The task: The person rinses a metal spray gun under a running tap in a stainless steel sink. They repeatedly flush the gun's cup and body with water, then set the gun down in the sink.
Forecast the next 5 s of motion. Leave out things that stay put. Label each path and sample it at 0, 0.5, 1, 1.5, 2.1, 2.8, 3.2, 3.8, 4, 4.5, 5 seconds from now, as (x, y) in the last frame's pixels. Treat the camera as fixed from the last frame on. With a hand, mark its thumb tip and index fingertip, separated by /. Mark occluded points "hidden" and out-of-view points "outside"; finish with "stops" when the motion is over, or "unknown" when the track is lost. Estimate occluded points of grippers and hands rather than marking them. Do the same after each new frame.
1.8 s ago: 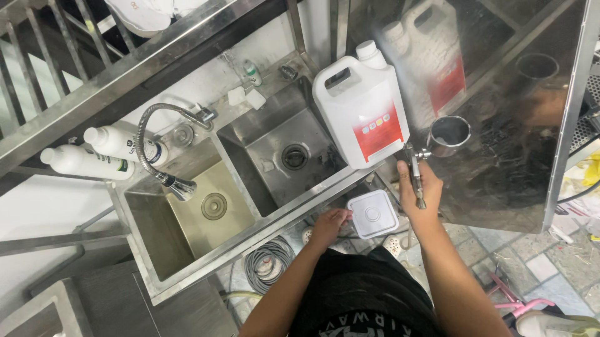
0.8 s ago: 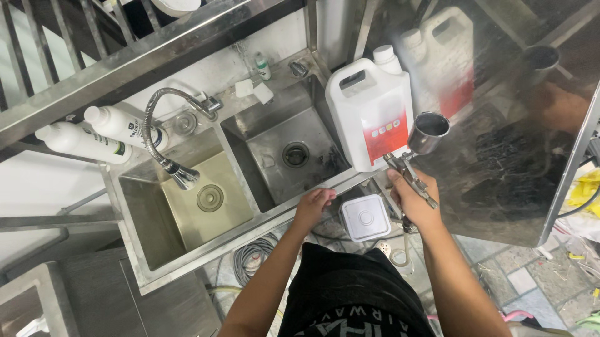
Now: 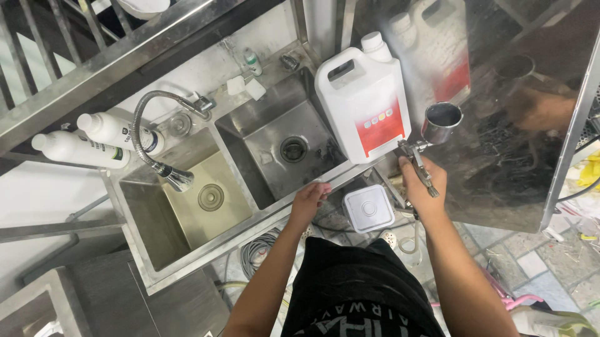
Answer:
metal spray gun with cup: (415, 155) (420, 159) (405, 164) (399, 164) (409, 154) (388, 159) (391, 158) (412, 151) (413, 153) (412, 158) (403, 162)
right hand: (404, 161)/(404, 174) (407, 160)/(410, 168) (395, 168)/(396, 176) (389, 173)/(389, 181) (396, 154)/(398, 158) (375, 161)/(377, 172) (379, 166)/(381, 175) (401, 155)/(403, 164) (401, 154)/(402, 162) (399, 156)/(405, 164) (392, 162)/(393, 170)

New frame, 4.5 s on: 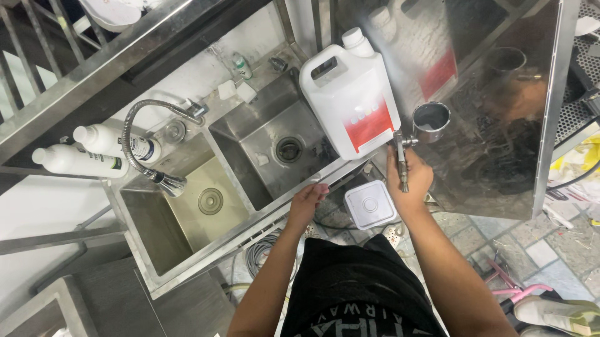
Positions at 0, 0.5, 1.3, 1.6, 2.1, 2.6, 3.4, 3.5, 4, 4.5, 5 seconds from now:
metal spray gun with cup: (403, 151) (395, 155) (382, 161) (394, 154) (405, 151) (396, 155) (406, 152) (412, 162) (427, 198) (419, 189) (418, 191)
left hand: (319, 187)/(326, 187) (319, 189)/(327, 188) (320, 188)/(327, 188) (319, 188)/(327, 188) (316, 188)/(324, 188) (319, 188)/(327, 188) (310, 149)/(311, 143) (316, 125)/(306, 112) (319, 78)/(321, 81) (319, 78)/(321, 81) (321, 106)/(301, 87)
right hand: (390, 150)/(397, 158) (383, 157)/(386, 165) (372, 169)/(371, 173) (385, 160)/(387, 169) (393, 151)/(401, 160) (386, 162)/(388, 174) (392, 157)/(395, 157) (397, 166)/(399, 163) (412, 199)/(414, 190) (402, 191)/(400, 182) (405, 194)/(403, 186)

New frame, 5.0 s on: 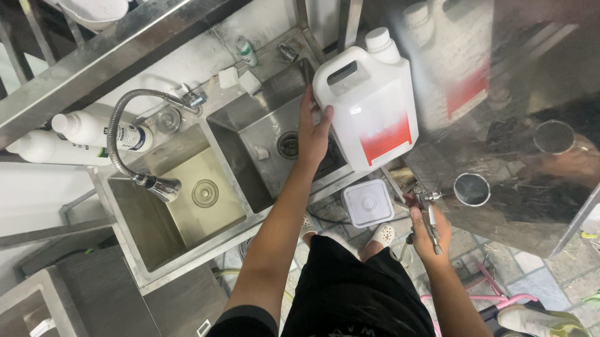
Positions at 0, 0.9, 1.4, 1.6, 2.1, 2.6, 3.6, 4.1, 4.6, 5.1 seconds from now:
metal spray gun with cup: (426, 206) (412, 177) (339, 184) (331, 187) (303, 177) (294, 174) (302, 175) (305, 172) (308, 175) (312, 170)
chrome flexible faucet with spray head: (143, 180) (143, 180) (143, 180) (149, 174) (224, 119) (224, 119) (234, 115) (244, 120) stops
left hand: (332, 107)/(311, 82) (288, 178)/(285, 169) (183, 181)/(168, 192) (196, 178)/(166, 169) (230, 130)/(228, 102) (234, 129)/(223, 103) (266, 134)/(253, 109) (278, 147)/(273, 128) (304, 151)/(306, 152) (313, 140)/(322, 139)
right hand: (412, 208)/(409, 198) (401, 184)/(403, 185) (334, 201)/(337, 195) (328, 205)/(330, 200) (300, 191)/(303, 187) (288, 185)/(292, 184) (296, 185)/(302, 185) (299, 182)/(308, 186) (300, 188)/(304, 185) (306, 183)/(313, 181)

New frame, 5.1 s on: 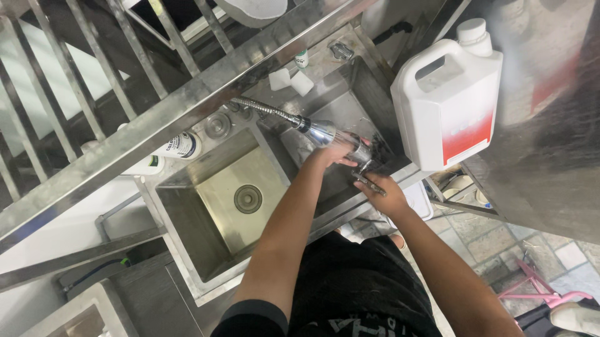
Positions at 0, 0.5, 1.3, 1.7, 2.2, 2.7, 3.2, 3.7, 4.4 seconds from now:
metal spray gun with cup: (362, 171) (365, 173) (367, 169) (367, 157) (367, 157) (367, 157) (364, 157) (363, 159) (358, 168)
chrome flexible faucet with spray head: (300, 123) (300, 123) (316, 116) stops
left hand: (363, 141)/(371, 141) (341, 145)/(342, 139) (341, 135)/(324, 118) (374, 196)/(376, 188) (374, 188)/(378, 184) (376, 191)/(378, 186) (376, 188)/(380, 186) (376, 193)/(377, 188) (340, 147)/(344, 143)
right hand: (357, 185)/(362, 182) (358, 184)/(365, 187) (358, 178)/(361, 181) (360, 165)/(360, 166) (357, 161)/(356, 169) (356, 163)/(356, 166) (352, 164)/(356, 171) (352, 165)/(356, 173) (350, 177)/(358, 180)

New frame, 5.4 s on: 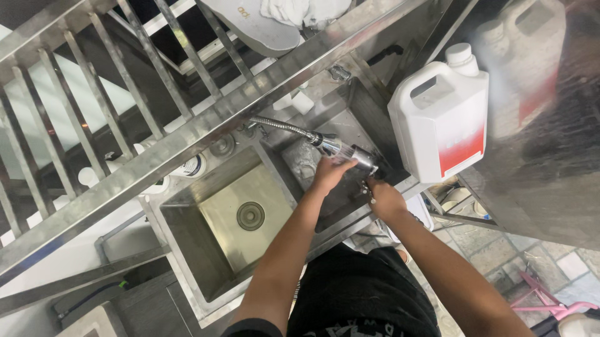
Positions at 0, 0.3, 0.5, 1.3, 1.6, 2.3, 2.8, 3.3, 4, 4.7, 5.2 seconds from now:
metal spray gun with cup: (368, 178) (357, 177) (349, 176) (345, 180) (343, 185) (350, 179) (345, 175) (337, 136) (341, 179) (340, 178) (335, 178)
chrome flexible faucet with spray head: (314, 139) (315, 134) (299, 112) (294, 135) stops
left hand: (357, 159)/(351, 150) (352, 139)/(332, 124) (339, 117)/(321, 111) (295, 150)/(310, 139) (307, 163)/(329, 160) (310, 169)/(316, 166) (312, 171)/(316, 170) (303, 186)/(308, 184) (347, 163)/(339, 154) (346, 161)/(340, 151) (328, 163)/(326, 148)
right hand: (374, 194)/(368, 182) (353, 189)/(359, 184) (345, 186)/(351, 186) (341, 192)/(346, 191) (340, 196)/(346, 197) (355, 191)/(354, 183) (339, 186)/(343, 179) (325, 145)/(322, 139) (335, 189)/(340, 186) (332, 190)/(336, 176) (334, 194)/(334, 189)

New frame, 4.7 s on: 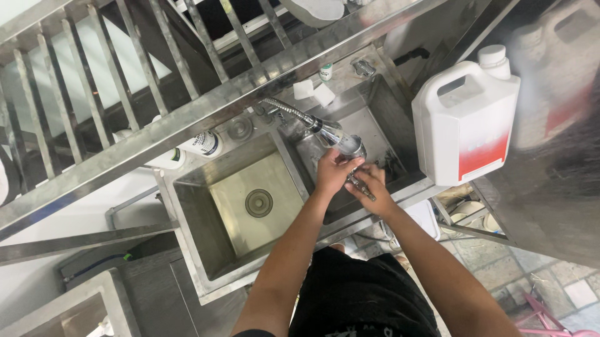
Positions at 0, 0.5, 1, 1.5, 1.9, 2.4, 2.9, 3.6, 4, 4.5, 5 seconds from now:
metal spray gun with cup: (352, 174) (348, 174) (368, 171) (364, 174) (352, 176) (353, 174) (364, 174) (362, 170) (349, 173) (350, 175) (356, 176)
left hand: (360, 158)/(355, 147) (342, 159)/(342, 144) (327, 164)/(328, 153) (328, 165)/(327, 155) (326, 166)/(324, 158) (324, 167)/(324, 159) stops
right hand: (343, 186)/(349, 173) (345, 190)/(345, 185) (368, 184)/(374, 167) (359, 189)/(362, 180) (346, 185)/(349, 184) (346, 184)/(350, 183) (374, 184)/(369, 179) (355, 186)/(362, 181) (341, 183)/(347, 180) (343, 185)/(350, 183) (347, 186)/(355, 189)

